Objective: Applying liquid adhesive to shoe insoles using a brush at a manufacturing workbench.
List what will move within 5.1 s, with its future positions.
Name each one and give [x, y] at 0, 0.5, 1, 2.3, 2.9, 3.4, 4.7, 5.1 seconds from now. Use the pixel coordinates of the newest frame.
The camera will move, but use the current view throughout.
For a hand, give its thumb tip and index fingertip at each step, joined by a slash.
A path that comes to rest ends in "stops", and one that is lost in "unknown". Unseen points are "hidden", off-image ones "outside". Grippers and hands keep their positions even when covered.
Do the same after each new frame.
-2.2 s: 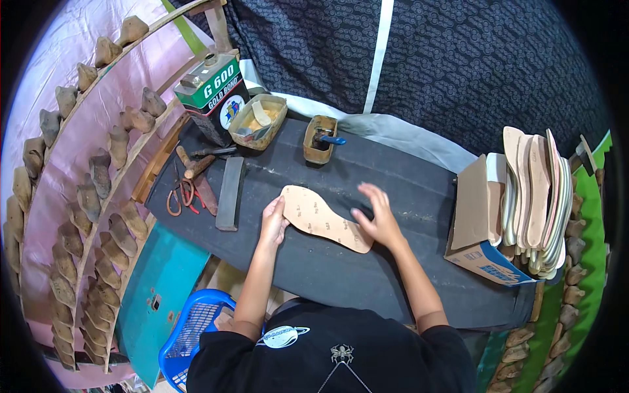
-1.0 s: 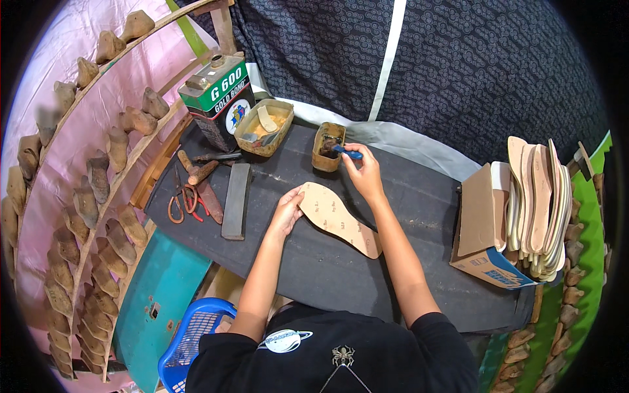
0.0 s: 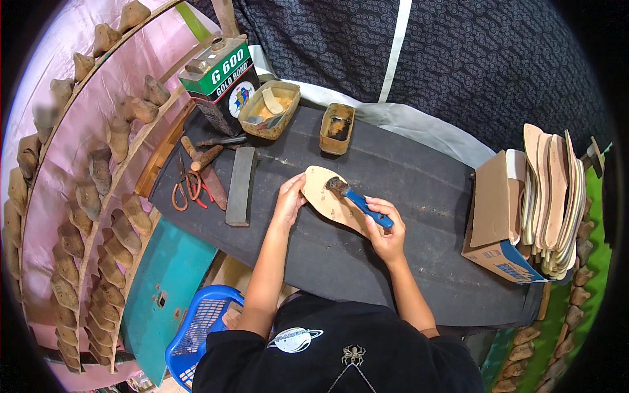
tan shoe insole: [339, 204] [342, 209] [342, 220] stops
blue-handled glue brush: [360, 202] [379, 214] [378, 212] [391, 223] [401, 226] [407, 237] [415, 247] [404, 237]
right hand: [368, 217]/[372, 208] [388, 224]/[392, 219] [387, 219]/[391, 215] [401, 224]/[403, 222] [414, 218]/[414, 219] [421, 230]/[422, 233] [426, 243]/[429, 242] [417, 236]/[418, 238]

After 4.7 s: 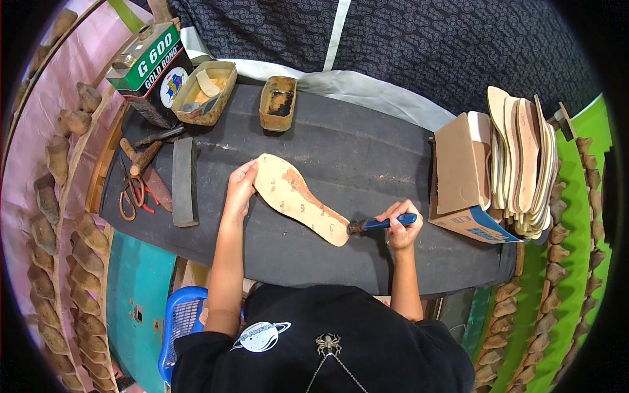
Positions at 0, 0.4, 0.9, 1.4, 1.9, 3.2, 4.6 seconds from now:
blue-handled glue brush: [380, 224] [366, 214] [357, 220] [370, 226] [301, 90] [301, 165] [308, 189]
right hand: [392, 216]/[394, 215] [381, 210]/[382, 212] [370, 217]/[373, 220] [375, 208]/[380, 220] [308, 75]/[309, 83] [313, 151]/[317, 158] [303, 176]/[314, 181]

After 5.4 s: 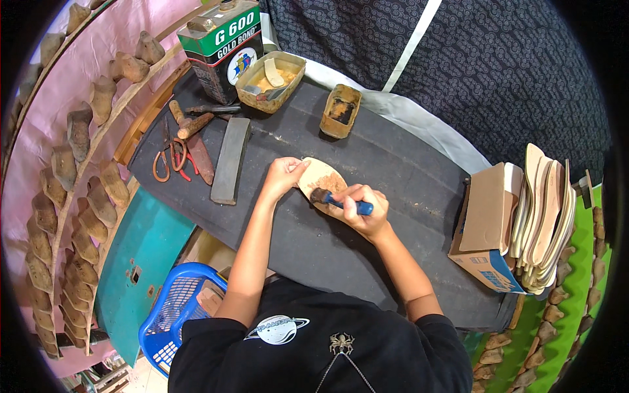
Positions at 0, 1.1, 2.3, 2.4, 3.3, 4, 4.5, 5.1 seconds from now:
blue-handled glue brush: [340, 202] [332, 203] [342, 208] [350, 217] [384, 232] [387, 225] [377, 214] [364, 204]
right hand: [344, 197]/[351, 202] [336, 201]/[343, 206] [349, 202]/[356, 209] [353, 213]/[361, 218] [389, 223]/[395, 230] [394, 209]/[398, 220] [381, 199]/[389, 210] [367, 190]/[374, 200]

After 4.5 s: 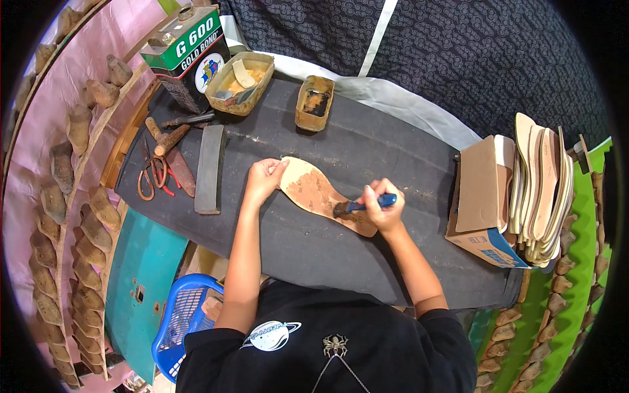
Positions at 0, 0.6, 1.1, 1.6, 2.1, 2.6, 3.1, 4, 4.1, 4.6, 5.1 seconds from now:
tan shoe insole: [325, 198] [326, 199] [327, 199] [325, 199] [326, 198] [323, 199] [323, 199] [311, 179] stops
blue-handled glue brush: [363, 205] [348, 197] [365, 193] [376, 204] [374, 206] [367, 220] [361, 225] [325, 101] [324, 100] [355, 100] [369, 209]
left hand: [286, 162]/[287, 169] [287, 163]/[286, 169] [287, 162]/[288, 168] [285, 163]/[286, 169] [286, 162]/[287, 169] [284, 162]/[286, 167] [283, 162]/[285, 168] [262, 151]/[268, 146] stops
right hand: [364, 189]/[374, 200] [348, 181]/[357, 191] [368, 168]/[375, 183] [380, 185]/[389, 200] [383, 188]/[388, 202] [370, 208]/[380, 219] [357, 217]/[368, 227] [326, 93]/[333, 93] [326, 94]/[333, 95] [369, 100]/[371, 100] [382, 208]/[384, 206]

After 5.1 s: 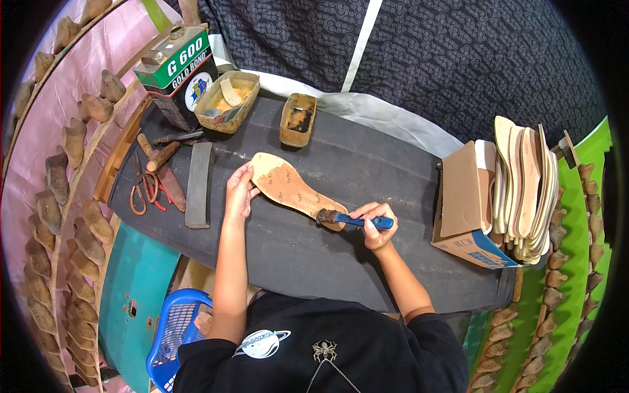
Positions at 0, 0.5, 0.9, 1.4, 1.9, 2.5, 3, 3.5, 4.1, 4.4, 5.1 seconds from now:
blue-handled glue brush: [353, 219] [359, 232] [359, 230] [365, 226] [372, 224] [376, 222] [372, 222] [362, 236] [355, 246] [367, 231] [356, 160]
right hand: [365, 218]/[368, 216] [362, 232]/[368, 232] [366, 232]/[370, 231] [374, 225]/[375, 226] [382, 219]/[383, 221] [389, 213]/[388, 218] [376, 214]/[383, 219] [365, 226]/[372, 232] [359, 237]/[365, 244] [369, 225]/[374, 231] [365, 163]/[361, 160]

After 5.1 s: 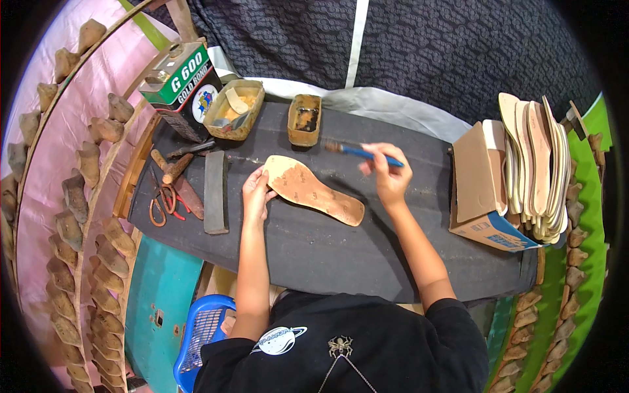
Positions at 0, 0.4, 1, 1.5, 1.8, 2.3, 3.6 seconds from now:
tan shoe insole: [313, 192] [313, 190] [308, 186] [302, 223] [292, 287] [272, 351] [250, 330]
blue-handled glue brush: [364, 153] [313, 120] stops
left hand: [266, 172]/[269, 166] [268, 173]/[271, 165] [263, 168]/[268, 163] [243, 209]/[248, 201] [230, 287]/[234, 277] [226, 357]/[228, 349] [226, 326]/[230, 324]
right hand: [372, 156]/[369, 153] [312, 125]/[315, 117] [326, 128]/[333, 107] [316, 150]/[311, 154] [272, 232]/[269, 238] [239, 328]/[242, 331] [260, 324]/[259, 325]

